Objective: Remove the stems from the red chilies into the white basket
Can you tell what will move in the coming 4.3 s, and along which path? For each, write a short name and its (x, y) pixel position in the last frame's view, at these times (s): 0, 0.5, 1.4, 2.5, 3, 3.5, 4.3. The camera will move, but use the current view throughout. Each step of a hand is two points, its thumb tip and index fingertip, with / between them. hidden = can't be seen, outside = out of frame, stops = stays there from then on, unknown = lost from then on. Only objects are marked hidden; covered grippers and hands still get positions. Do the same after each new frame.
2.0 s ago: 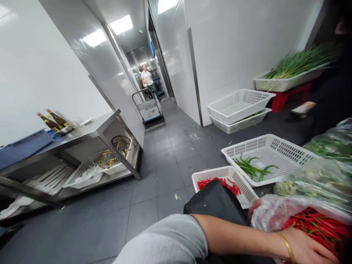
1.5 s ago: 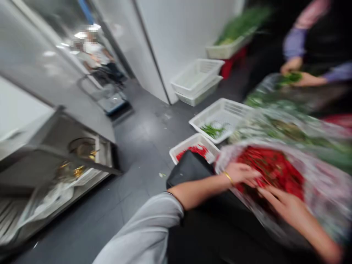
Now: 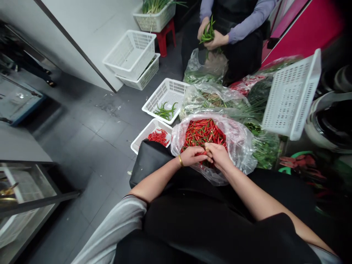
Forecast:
handful of red chilies: (199, 155) (183, 139) (188, 136) (191, 137) (174, 139) (191, 137) (188, 141)
left hand: (210, 158)/(203, 160) (194, 139)/(188, 141) (195, 138)/(194, 137) (203, 144)/(200, 142) (179, 134)/(182, 135) (200, 139)/(197, 140) (199, 140)/(192, 144)
right hand: (204, 143)/(207, 152) (195, 139)/(197, 142) (205, 135)/(209, 138) (202, 140)/(205, 145) (191, 143)/(197, 143) (202, 133)/(204, 140) (196, 136)/(198, 137)

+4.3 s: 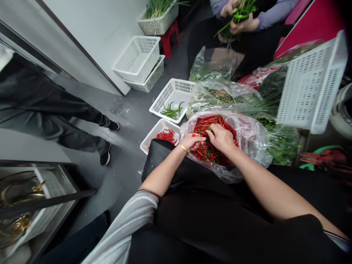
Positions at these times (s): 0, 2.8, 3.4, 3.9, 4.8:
handful of red chilies: (196, 138) (192, 142) (197, 140) (194, 138) (185, 134)
left hand: (207, 137)/(201, 141) (204, 142)/(201, 144) (207, 137)/(203, 141) (205, 142)/(200, 140) (194, 128)/(192, 134)
right hand: (204, 133)/(207, 134) (211, 139)/(217, 141) (207, 147)/(207, 152) (205, 144)/(205, 144) (199, 155)/(204, 161)

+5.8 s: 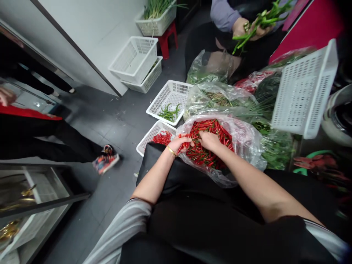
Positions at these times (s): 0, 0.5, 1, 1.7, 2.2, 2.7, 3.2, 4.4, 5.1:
handful of red chilies: (184, 141) (192, 139) (192, 139) (204, 143) (189, 140) (191, 142) (190, 138) (205, 141) (205, 164)
red chili: hidden hidden hidden hidden hidden hidden hidden (217, 149) (215, 158)
left hand: (193, 140)/(189, 140) (202, 145)/(198, 142) (203, 144)/(200, 142) (210, 148)/(205, 148) (202, 142)/(197, 142) (202, 142)/(196, 142) (200, 138)/(201, 135) (209, 146)/(208, 140) (218, 164)/(216, 168)
right hand: (200, 138)/(202, 137) (212, 143)/(215, 143) (209, 136)/(214, 141) (210, 144)/(215, 147) (215, 142)/(213, 140) (207, 147)/(206, 145) (205, 140)/(204, 145) (223, 142)/(226, 146) (216, 155)/(215, 159)

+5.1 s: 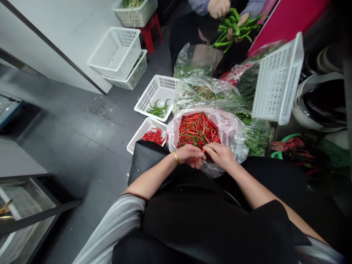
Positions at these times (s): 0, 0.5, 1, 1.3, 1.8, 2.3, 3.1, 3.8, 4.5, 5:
handful of red chilies: (194, 158) (196, 137) (190, 141) (190, 140) (192, 152) (188, 142) (186, 142) (189, 134) (189, 136) (187, 138)
left hand: (205, 157)/(204, 161) (205, 141)/(197, 142) (195, 138)/(194, 143) (204, 144)/(196, 144) (205, 156)/(198, 157) (198, 141)/(194, 147) (193, 137)/(189, 142) (200, 136)/(191, 138) (199, 138)/(192, 137) (196, 133)/(190, 136)
right hand: (204, 148)/(203, 152) (200, 134)/(203, 138) (203, 143)/(211, 148) (201, 138)/(206, 144) (200, 146)/(204, 151) (205, 141)/(209, 142) (193, 148)/(195, 150) (191, 128)/(196, 132) (199, 139)/(200, 140) (195, 147)/(200, 153)

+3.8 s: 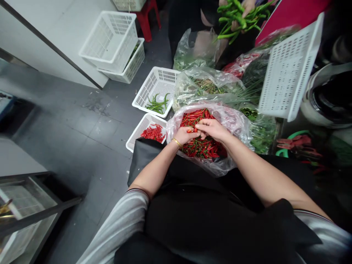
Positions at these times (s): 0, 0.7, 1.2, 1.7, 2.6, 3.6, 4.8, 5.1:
right hand: (194, 125)/(199, 129) (202, 137)/(203, 137) (198, 146)/(203, 152) (196, 159)/(197, 163) (207, 135)/(210, 138) (197, 144)/(201, 148) (211, 133)/(213, 136) (200, 133)/(203, 135)

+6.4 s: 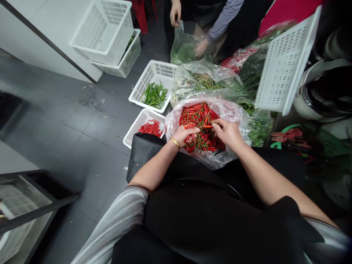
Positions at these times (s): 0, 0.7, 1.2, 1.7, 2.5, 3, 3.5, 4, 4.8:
handful of red chilies: (190, 132) (196, 137) (185, 123) (194, 132) (196, 127) (190, 135) (187, 127) (177, 130) (186, 133)
left hand: (203, 129)/(197, 133) (206, 131)/(200, 137) (196, 126)/(189, 127) (203, 138)/(197, 136) (205, 137)/(201, 130) (203, 139)/(200, 136) (198, 126)/(195, 130) (188, 127)/(183, 127) (197, 130)/(192, 130)
right hand: (211, 126)/(209, 126) (205, 124)/(208, 128) (209, 126)/(209, 127) (203, 131)/(205, 134) (210, 131)/(210, 134) (178, 135)/(174, 133) (205, 131)/(200, 128) (205, 138)/(204, 137) (205, 133)/(203, 132)

